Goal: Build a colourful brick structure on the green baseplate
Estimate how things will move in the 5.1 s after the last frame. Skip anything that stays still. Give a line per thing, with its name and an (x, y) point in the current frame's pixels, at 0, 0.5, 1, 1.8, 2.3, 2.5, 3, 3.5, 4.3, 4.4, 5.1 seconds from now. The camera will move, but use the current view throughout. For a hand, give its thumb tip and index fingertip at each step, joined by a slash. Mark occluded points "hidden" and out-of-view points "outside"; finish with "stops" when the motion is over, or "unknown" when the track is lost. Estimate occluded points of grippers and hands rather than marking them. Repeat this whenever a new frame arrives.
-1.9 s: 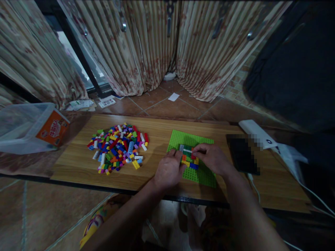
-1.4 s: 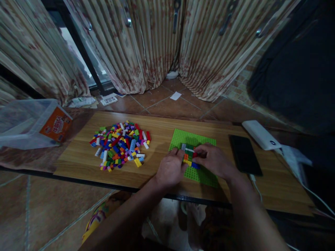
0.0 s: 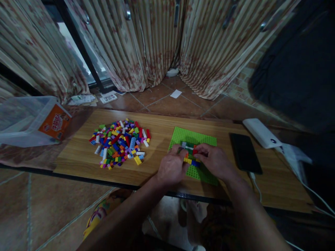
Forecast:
left hand: (188, 164)/(188, 153) (195, 170)/(194, 155) (194, 169)/(192, 156) (192, 167)/(192, 155) (193, 167)/(194, 155) (194, 166)/(194, 155) (195, 168)/(194, 156) (188, 166)/(189, 152) (191, 167)/(195, 158) (191, 167)/(195, 157) (189, 161)/(188, 153)
right hand: (196, 155)/(194, 153) (196, 155)/(194, 153) (197, 155)/(194, 154) (199, 151)/(198, 152) (198, 151)/(198, 152) (198, 151)/(198, 152) (198, 151)/(198, 153) (198, 153)/(198, 154) (198, 153)/(198, 153) (198, 153)/(197, 153) (191, 148)/(192, 149)

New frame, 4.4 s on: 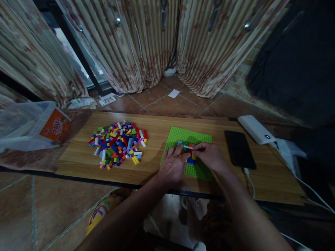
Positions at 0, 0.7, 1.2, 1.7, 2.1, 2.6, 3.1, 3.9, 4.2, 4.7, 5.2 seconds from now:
small light blue brick: hidden hidden hidden (136, 158) (137, 157) (163, 144) (168, 144) (182, 151) stops
left hand: (186, 165)/(190, 156) (184, 160)/(183, 152) (147, 139)/(150, 132) (125, 126)/(126, 124) (126, 127)/(127, 124) (162, 144)/(163, 139) (168, 145)/(169, 139) (178, 152)/(182, 146) stops
right hand: (193, 151)/(192, 152) (187, 147)/(188, 148) (184, 133)/(184, 135) (143, 160)/(138, 156) (140, 159)/(136, 159) (160, 147)/(162, 144) (170, 146)/(168, 144) (183, 152)/(181, 150) stops

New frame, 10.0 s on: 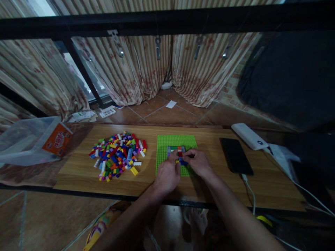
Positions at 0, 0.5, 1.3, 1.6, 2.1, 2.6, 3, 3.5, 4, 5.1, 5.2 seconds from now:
left hand: (179, 164)/(179, 149) (177, 167)/(180, 151) (174, 164)/(175, 147) (145, 140)/(141, 130) (105, 137)/(104, 132) (82, 139)/(85, 139) (70, 142)/(73, 141) (128, 144)/(130, 137) (134, 142)/(136, 136) (176, 160)/(182, 158) (176, 161)/(182, 159)
right hand: (184, 157)/(183, 157) (184, 156)/(183, 156) (186, 154)/(185, 155) (178, 152)/(179, 145) (170, 160)/(171, 150) (139, 165)/(137, 160) (128, 169)/(126, 165) (127, 171)/(124, 168) (135, 166)/(130, 165) (193, 136)/(193, 136) (193, 136)/(193, 137)

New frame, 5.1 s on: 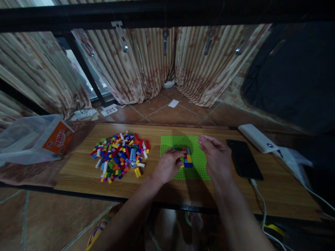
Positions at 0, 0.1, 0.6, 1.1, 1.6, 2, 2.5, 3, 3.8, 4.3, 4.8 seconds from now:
small green brick: (181, 158) (181, 158) (181, 158) hidden hidden hidden hidden hidden hidden (180, 166) (180, 166)
left hand: (181, 162)/(187, 160) (181, 162)/(187, 161) (180, 161)/(186, 161) (183, 162)/(186, 165) (184, 161)/(185, 166) (178, 158)/(184, 157) (179, 171)/(182, 161) (178, 171)/(181, 161) (180, 170)/(182, 164) (169, 157)/(175, 150) (160, 151)/(163, 144)
right hand: (201, 137)/(201, 137) (201, 137)/(200, 138) (199, 138)/(199, 138) (198, 138)/(197, 138) (197, 139)/(197, 139) (197, 138)/(196, 139) (188, 158)/(191, 161) (185, 158)/(191, 159) (184, 159)/(187, 156) (189, 153)/(191, 152) (171, 159)/(188, 144)

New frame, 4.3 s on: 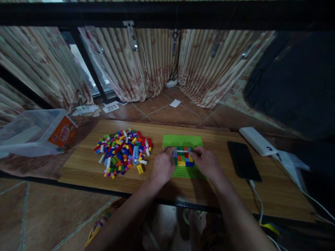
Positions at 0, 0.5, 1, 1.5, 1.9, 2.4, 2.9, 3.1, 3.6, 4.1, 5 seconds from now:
green baseplate with brick structure: (183, 155) (185, 156) (192, 156) (183, 164) (178, 167) (179, 166) stops
long red brick: hidden hidden hidden hidden hidden hidden (160, 142) (172, 148) (178, 150) (178, 151) (179, 153)
left hand: (171, 155)/(177, 149) (162, 149)/(166, 143) (164, 151)/(169, 147) (169, 154)/(172, 149) (158, 147)/(161, 142) (144, 141)/(143, 142) (158, 144)/(161, 142) (171, 150)/(174, 148) (178, 152)/(182, 151) (171, 150)/(177, 149) (174, 151)/(177, 155)
right hand: (190, 152)/(193, 152) (173, 158)/(190, 144) (194, 163)/(187, 146) (192, 170)/(179, 155) (184, 170)/(175, 152) (185, 147)/(188, 140) (183, 148)/(186, 141) (190, 145)/(187, 141) (182, 148)/(177, 149) (185, 150)/(181, 149) (184, 152)/(181, 153)

